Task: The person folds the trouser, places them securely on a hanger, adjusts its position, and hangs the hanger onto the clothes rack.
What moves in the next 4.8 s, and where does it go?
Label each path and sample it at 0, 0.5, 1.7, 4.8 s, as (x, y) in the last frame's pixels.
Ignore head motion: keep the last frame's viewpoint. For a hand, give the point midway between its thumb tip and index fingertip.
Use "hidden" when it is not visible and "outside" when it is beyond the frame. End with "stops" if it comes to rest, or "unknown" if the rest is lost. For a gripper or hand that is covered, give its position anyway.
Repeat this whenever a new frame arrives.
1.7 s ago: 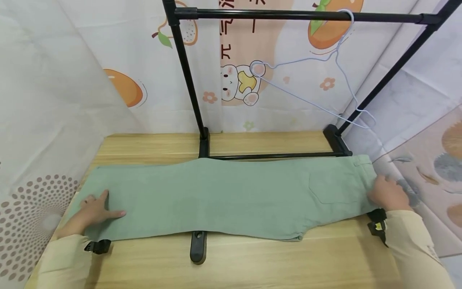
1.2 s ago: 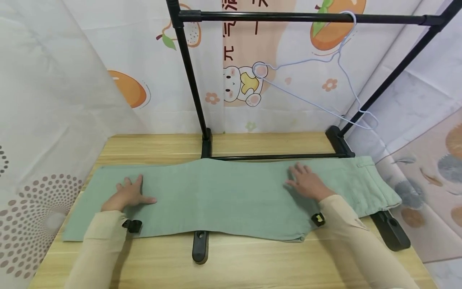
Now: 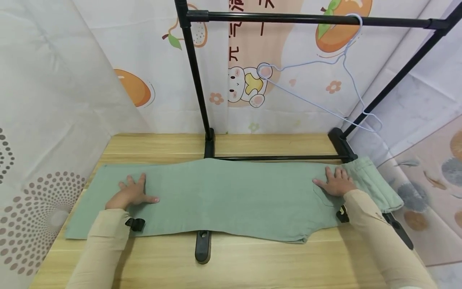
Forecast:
right hand: (322, 174) (308, 178) (308, 178) unknown

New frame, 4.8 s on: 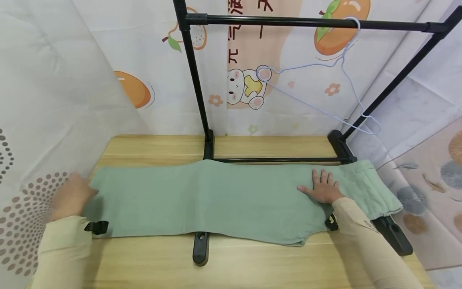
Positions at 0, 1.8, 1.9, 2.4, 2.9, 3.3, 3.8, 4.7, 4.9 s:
left hand: (85, 189) (148, 193) stops

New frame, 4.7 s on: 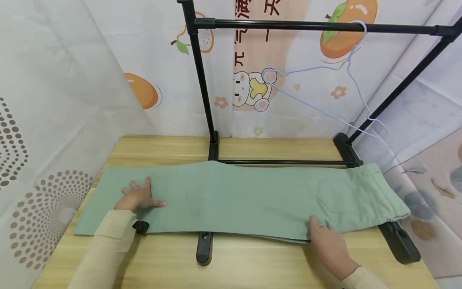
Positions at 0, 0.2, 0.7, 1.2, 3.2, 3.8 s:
right hand: (315, 232) (313, 238) (311, 260) (297, 242) (337, 169) (318, 188)

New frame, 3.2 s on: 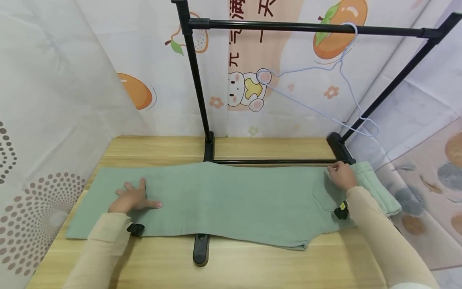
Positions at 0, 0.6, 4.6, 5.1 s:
right hand: (330, 168) (312, 187) (295, 194) (294, 196)

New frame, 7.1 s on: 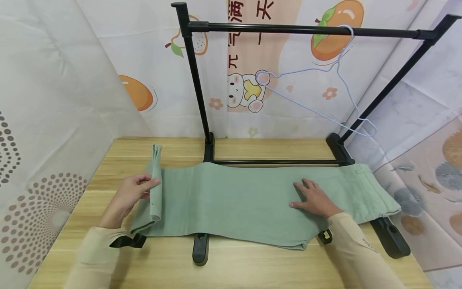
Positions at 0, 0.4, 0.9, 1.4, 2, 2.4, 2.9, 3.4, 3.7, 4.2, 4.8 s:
light green trousers: (253, 204) (259, 203) (262, 203) (269, 204) (272, 204) (273, 204) (274, 205) (273, 204) (269, 204) (265, 209) (273, 219)
left hand: (155, 180) (169, 183) (178, 178) (203, 175) (219, 180) (216, 166) (226, 175) (229, 177) (230, 178) (230, 179) (231, 182)

